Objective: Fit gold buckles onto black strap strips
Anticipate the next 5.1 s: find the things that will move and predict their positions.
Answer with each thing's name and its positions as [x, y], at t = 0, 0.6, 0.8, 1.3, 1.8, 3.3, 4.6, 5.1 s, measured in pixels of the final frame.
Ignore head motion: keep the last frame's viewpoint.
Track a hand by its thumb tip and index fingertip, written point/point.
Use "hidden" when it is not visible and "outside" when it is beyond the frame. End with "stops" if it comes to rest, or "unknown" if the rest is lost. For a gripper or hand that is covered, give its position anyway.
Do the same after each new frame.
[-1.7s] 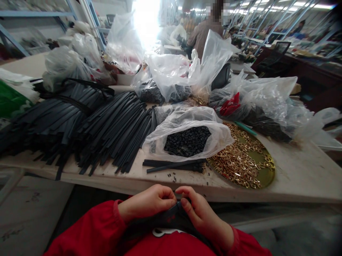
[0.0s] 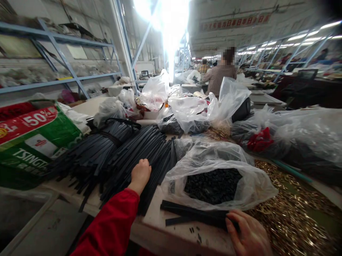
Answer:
black strap strip: hidden [195, 254] [188, 238] [178, 219] [170, 197] [182, 230] [182, 247] [185, 255]
small black keeper loop: hidden hidden hidden hidden [203, 184] [212, 215] [205, 236] [207, 243]
left hand: [150, 167]/[149, 167] outside [198, 236]/[201, 242] [189, 207]/[191, 212] [176, 184]/[178, 184] [196, 208]/[199, 216] [200, 234]/[196, 254] [203, 247]/outside
right hand: [228, 224]/[229, 217] [214, 212]/[212, 218] [210, 195]/[206, 194] [202, 179]/[201, 178] [206, 185]/[202, 184] [214, 214]/[210, 208] [207, 246]/[198, 229] [209, 248]/[204, 241]

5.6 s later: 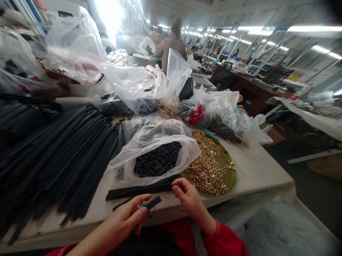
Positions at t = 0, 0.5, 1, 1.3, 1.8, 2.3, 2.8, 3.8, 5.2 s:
black strap strip: [138, 212] [137, 210] [135, 212] [126, 217] [130, 211] [130, 215] [134, 212] [128, 217] [130, 227]
gold buckle: hidden hidden [166, 193] [146, 210] [146, 204] [146, 208] [146, 207] [144, 209] [152, 202]
left hand: [149, 207]/[151, 202] [152, 203]/[151, 210] [149, 210]/[149, 210] [143, 211]/[139, 217] [145, 205]/[140, 214] [146, 207]/[140, 217] [144, 206]/[143, 213] [141, 212]/[141, 213] [141, 223]/[139, 234]
right hand: [173, 188]/[172, 187] [192, 166]/[193, 165] [168, 191]/[167, 196] [145, 211]/[146, 211] [150, 205]/[146, 204] [146, 206]/[145, 207] [148, 210]/[142, 207] [142, 214]/[142, 202] [150, 208]/[153, 202]

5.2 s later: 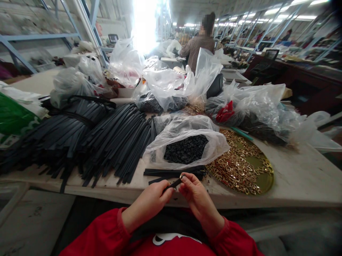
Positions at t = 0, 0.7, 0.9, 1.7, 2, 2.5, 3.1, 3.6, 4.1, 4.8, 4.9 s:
black strap strip: [166, 190] [165, 194] [165, 196] [166, 187] [165, 176] [163, 170] [163, 174] [164, 178] stops
gold buckle: [182, 176] [175, 186] [174, 187] [170, 185] hidden hidden hidden hidden hidden hidden hidden
small black keeper loop: hidden hidden hidden hidden hidden [185, 154] [177, 166] [175, 173] [173, 176] [177, 176] [176, 177]
left hand: [174, 189]/[172, 197] [175, 188]/[173, 194] [174, 188]/[172, 196] [174, 188]/[174, 187] [172, 172]/[175, 173] [172, 164]/[171, 169] [170, 169]/[168, 174] [172, 176]/[174, 181] [169, 177]/[170, 180] stops
right hand: [182, 180]/[182, 177] [178, 183]/[176, 187] [177, 186]/[176, 189] [176, 192]/[175, 191] [190, 152]/[189, 154] [185, 154]/[186, 154] [176, 168]/[179, 165] [178, 172]/[172, 169] [176, 174]/[172, 171] [179, 169]/[177, 176] [179, 170]/[176, 177]

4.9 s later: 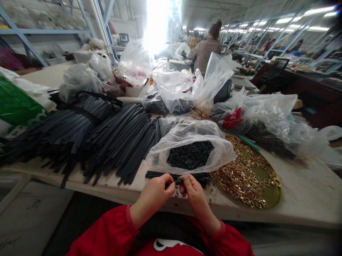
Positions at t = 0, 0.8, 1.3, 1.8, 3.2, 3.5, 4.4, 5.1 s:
black strap strip: [168, 186] [168, 190] [169, 191] [168, 188] [166, 199] [167, 204] [169, 205] [167, 218]
gold buckle: hidden hidden hidden [176, 188] hidden [187, 199] hidden hidden
small black keeper loop: [180, 183] [178, 186] [179, 187] [179, 189] [176, 196] [176, 200] [178, 202] [178, 215]
left hand: [172, 184]/[172, 187] [173, 188]/[174, 192] [177, 190]/[178, 193] [172, 188]/[172, 182] [178, 197]/[175, 198] [180, 202]/[179, 201] [180, 206]/[179, 206] [176, 219]/[173, 228]
right hand: [184, 176]/[180, 183] [178, 186]/[184, 188] [180, 189]/[181, 188] [189, 183]/[178, 189] [178, 191]/[179, 193] [178, 200]/[182, 198] [180, 199]/[181, 200] [181, 215]/[181, 218]

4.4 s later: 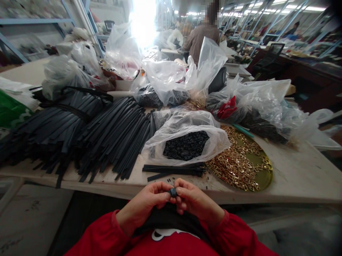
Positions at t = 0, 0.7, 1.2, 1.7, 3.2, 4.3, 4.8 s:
black strap strip: [165, 196] [164, 207] [165, 209] [172, 196] hidden hidden hidden
black strap strip: hidden hidden hidden hidden [170, 189] [161, 177] [163, 178]
small black keeper loop: [173, 192] [174, 204] [175, 205] hidden hidden hidden hidden
left hand: [175, 196]/[175, 196] [172, 207]/[170, 217] [174, 209]/[173, 218] [180, 198]/[180, 205] [159, 202]/[162, 191] [167, 170]/[170, 172] [169, 174]/[172, 176]
right hand: [175, 189]/[177, 190] [178, 204]/[178, 207] [179, 208]/[172, 203] [180, 195]/[175, 191] [185, 170]/[187, 178] [190, 148]/[188, 147] [185, 150]/[181, 154]

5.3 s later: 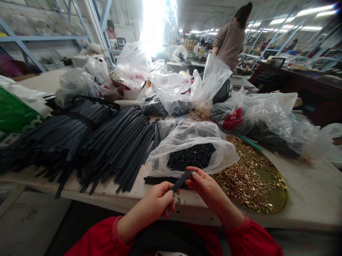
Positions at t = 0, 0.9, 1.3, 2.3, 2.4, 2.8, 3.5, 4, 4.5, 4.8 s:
black strap strip: [172, 192] [170, 190] [168, 196] [170, 199] [173, 200] [176, 194] [175, 204] [162, 206] [167, 206] [172, 205]
small black keeper loop: [191, 174] [191, 180] [185, 187] [179, 197] [179, 198] hidden hidden hidden hidden hidden
gold buckle: hidden hidden hidden hidden hidden hidden [213, 177] [188, 196] [186, 195] [180, 199]
left hand: [174, 193]/[179, 195] [171, 191]/[174, 194] [173, 196]/[175, 203] [176, 204]/[177, 194] [179, 201]/[179, 186] [186, 192]/[185, 196] [185, 201]/[185, 210] [175, 204]/[177, 212] [177, 207]/[176, 212] [183, 205]/[182, 210]
right hand: [192, 172]/[188, 169] [191, 179]/[189, 174] [186, 186]/[184, 183] [184, 197]/[181, 194] [183, 200]/[180, 197] [228, 167]/[226, 165] [218, 178]/[211, 173] [189, 199]/[186, 193] [187, 195]/[187, 191] [182, 201]/[182, 197]

